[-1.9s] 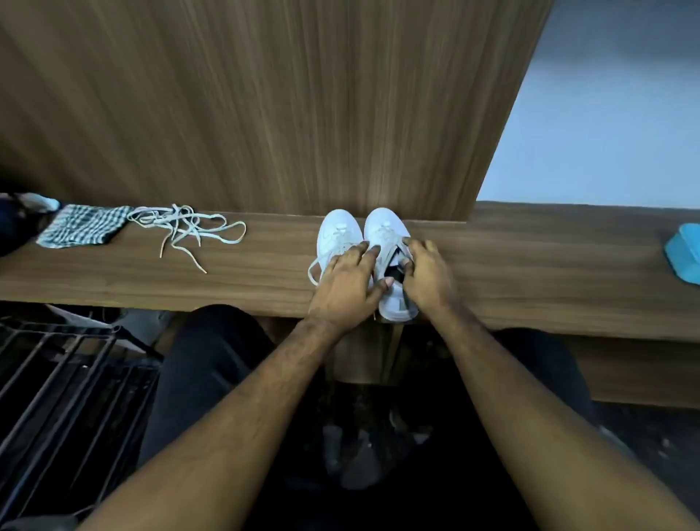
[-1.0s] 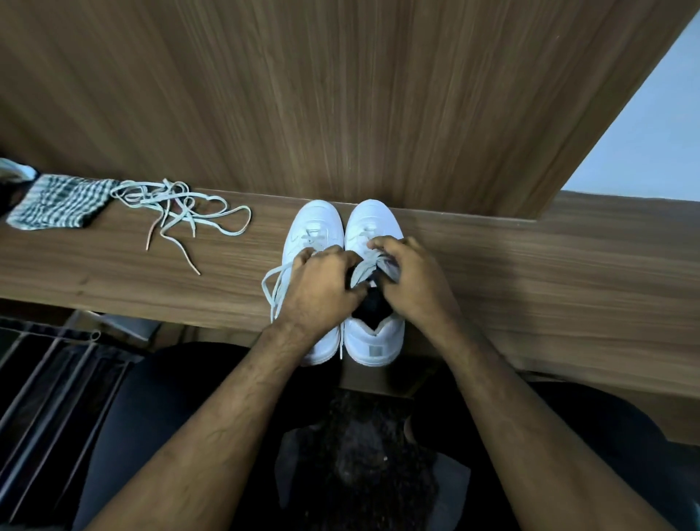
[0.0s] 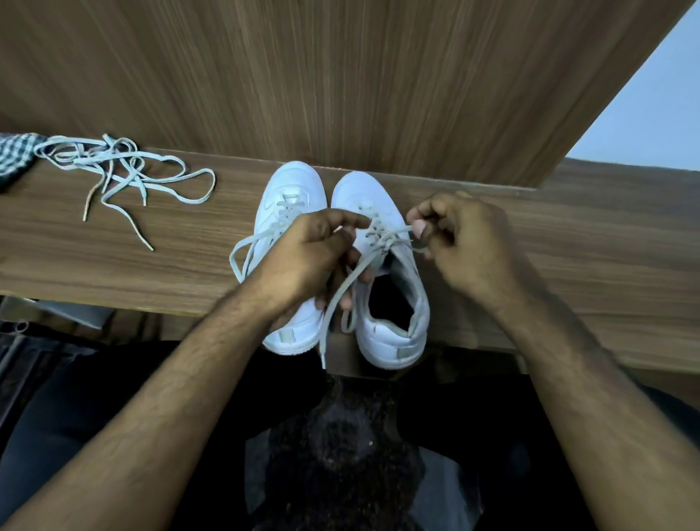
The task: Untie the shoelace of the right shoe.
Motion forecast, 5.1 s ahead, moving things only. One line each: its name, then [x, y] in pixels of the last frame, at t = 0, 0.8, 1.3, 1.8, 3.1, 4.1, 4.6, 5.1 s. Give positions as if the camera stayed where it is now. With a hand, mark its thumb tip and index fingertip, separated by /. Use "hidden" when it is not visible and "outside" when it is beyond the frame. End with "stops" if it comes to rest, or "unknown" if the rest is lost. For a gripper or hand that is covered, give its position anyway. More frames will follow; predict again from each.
white shoelace: [378, 244] [380, 262] [386, 250] [378, 208] [357, 224] [377, 249] [342, 264] [352, 242]
left hand: [351, 233]/[368, 229] [370, 263]/[376, 262] [384, 250]/[386, 232] [289, 171]/[381, 181] [315, 180]/[331, 190] [383, 243]/[379, 260] [286, 168]/[299, 167] [282, 167]/[298, 180]
right hand: [416, 222]/[408, 219] [399, 247]/[376, 236] [406, 209]/[418, 216] [379, 216]/[370, 215] [381, 217]/[380, 179] [409, 190]/[404, 192] [377, 273]/[357, 260] [379, 228]/[372, 233]

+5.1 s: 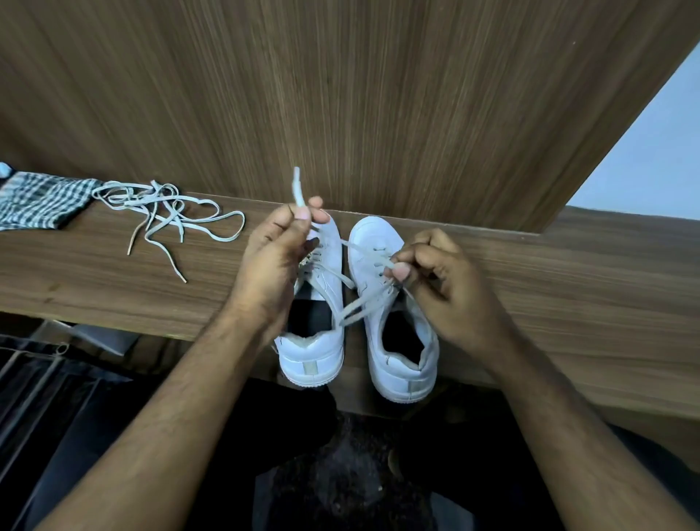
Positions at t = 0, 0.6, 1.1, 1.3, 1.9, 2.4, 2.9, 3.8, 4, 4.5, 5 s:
white shoelace: [370, 277] [387, 261] [374, 287] [383, 287] [373, 269] [399, 270] [392, 287] [380, 269] [383, 276] [377, 274] [395, 283]
left hand: [310, 211]/[324, 223] [388, 269]/[390, 284] [362, 255]/[335, 211] [393, 292]/[386, 283] [339, 222]/[358, 218] [401, 284]/[392, 248] [385, 315]/[388, 301] [305, 199]/[338, 206] [294, 198]/[324, 219] [335, 226]/[338, 247] [399, 310]/[399, 271]
right hand: [393, 265]/[387, 270] [416, 244]/[409, 226] [392, 285]/[389, 284] [397, 285]/[390, 277] [383, 285]/[386, 288] [459, 241]/[459, 240] [402, 291]/[394, 284] [444, 261]/[443, 252] [485, 241]/[479, 237] [397, 273]/[398, 263] [408, 291]/[399, 279]

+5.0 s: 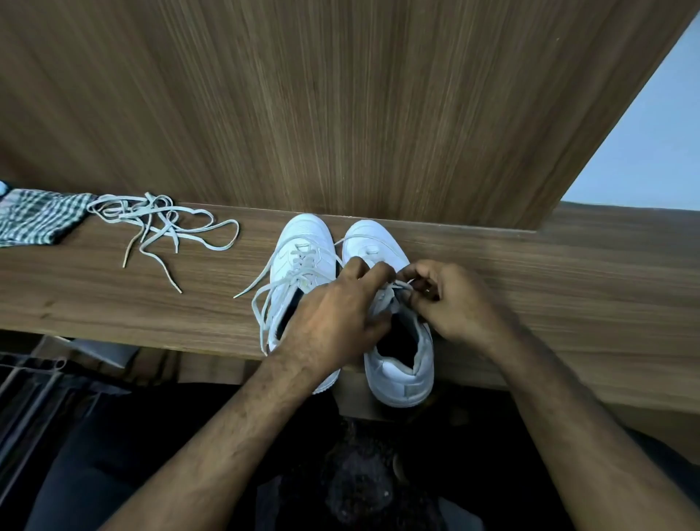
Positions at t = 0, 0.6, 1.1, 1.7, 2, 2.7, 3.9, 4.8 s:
white shoelace: [389, 287] [376, 274] [377, 275] [390, 283] [378, 282] [384, 280] [381, 286] [382, 279]
left hand: [394, 314]/[392, 275] [370, 268]/[354, 271] [363, 245]/[361, 277] [384, 284]/[380, 286] [340, 239]/[346, 242] [374, 295]/[363, 296] [385, 310]/[358, 299] [376, 275]/[363, 287]
right hand: [403, 294]/[393, 283] [410, 293]/[409, 284] [407, 291]/[403, 281] [403, 288]/[402, 281] [405, 288]/[403, 282] [409, 257]/[415, 260] [421, 233]/[411, 251] [401, 261]/[406, 269]

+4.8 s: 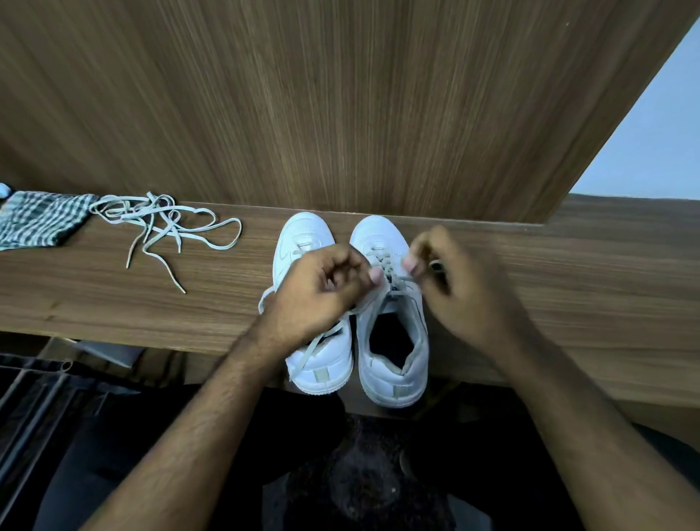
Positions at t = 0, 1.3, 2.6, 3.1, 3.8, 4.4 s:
white sneaker: [389, 311] [391, 309] [404, 314] [402, 314] stops
white shoelace: [387, 277] [383, 276] [380, 274] [365, 286] [361, 295] [390, 277]
left hand: [382, 273]/[368, 285] [393, 332]/[380, 278] [363, 252]/[354, 276] [303, 219]/[311, 238] [289, 230]/[279, 253] [389, 317]/[369, 278]
right hand: [406, 258]/[412, 266] [393, 282]/[398, 295] [419, 286]/[419, 278] [418, 285]/[414, 273] [417, 287]/[383, 263] [449, 258]/[428, 257]

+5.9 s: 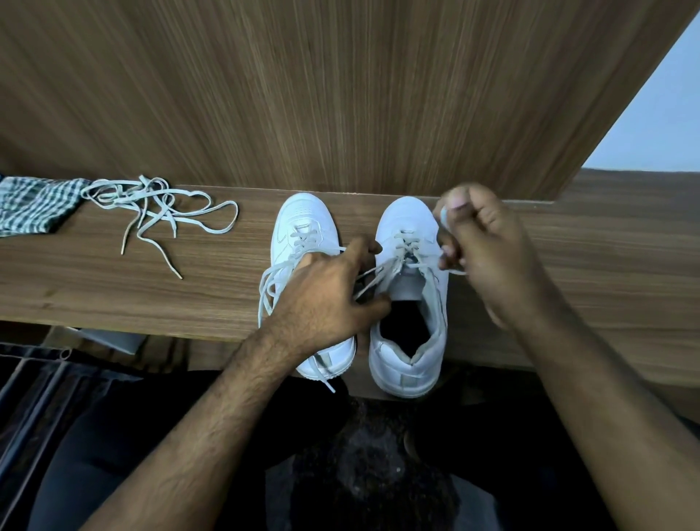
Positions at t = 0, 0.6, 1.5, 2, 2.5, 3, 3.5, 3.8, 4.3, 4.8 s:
white sneaker: [409, 297] [409, 297] [408, 296] [404, 299] [413, 312] stops
white shoelace: [406, 257] [416, 258] [413, 255] [409, 252] [376, 259] [380, 258] [391, 264] [371, 268] [373, 267] [402, 263]
left hand: [389, 297]/[380, 252] [388, 280]/[384, 253] [376, 271]/[403, 234] [381, 274]/[395, 247] [358, 232]/[342, 237] [350, 213]/[361, 228] [382, 261]/[375, 263] [318, 215]/[318, 218] [372, 251]/[354, 259] [419, 298]/[388, 263]
right hand: [451, 192]/[438, 215] [457, 192]/[440, 213] [434, 241]/[450, 217] [425, 262]/[424, 254] [427, 264]/[419, 262] [428, 263]/[418, 254] [417, 262]/[418, 252] [419, 262]/[418, 253] [419, 265]/[381, 248] [434, 228]/[441, 235]

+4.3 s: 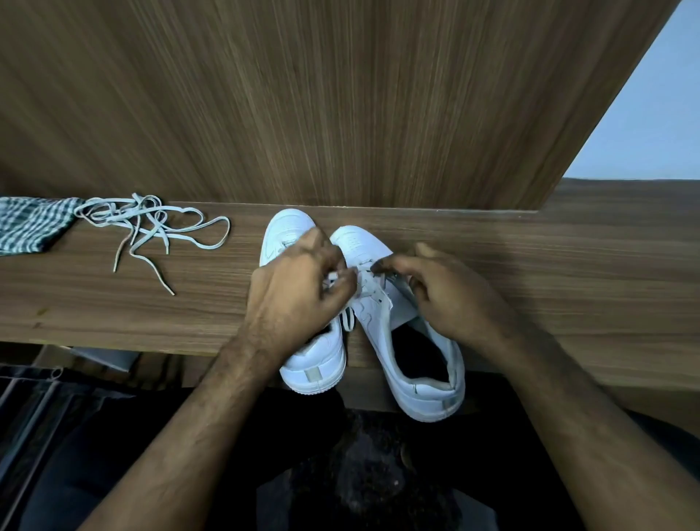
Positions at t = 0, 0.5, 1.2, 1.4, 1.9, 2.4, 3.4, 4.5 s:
white shoelace: [360, 280] [389, 275] [379, 279] [366, 285] [384, 282] [373, 280] [382, 281] [380, 271]
left hand: [358, 264]/[342, 272] [404, 310]/[375, 276] [374, 314]/[372, 272] [370, 311]/[371, 273] [361, 317]/[375, 280] [365, 315]/[372, 279] [377, 297]/[373, 280] [369, 280]/[368, 273]
right hand: [405, 277]/[368, 261] [418, 240]/[425, 247] [418, 226]/[410, 242] [375, 290]/[391, 290] [418, 232]/[403, 245] [388, 247]/[380, 264] [394, 270]/[410, 239] [419, 289]/[398, 264]

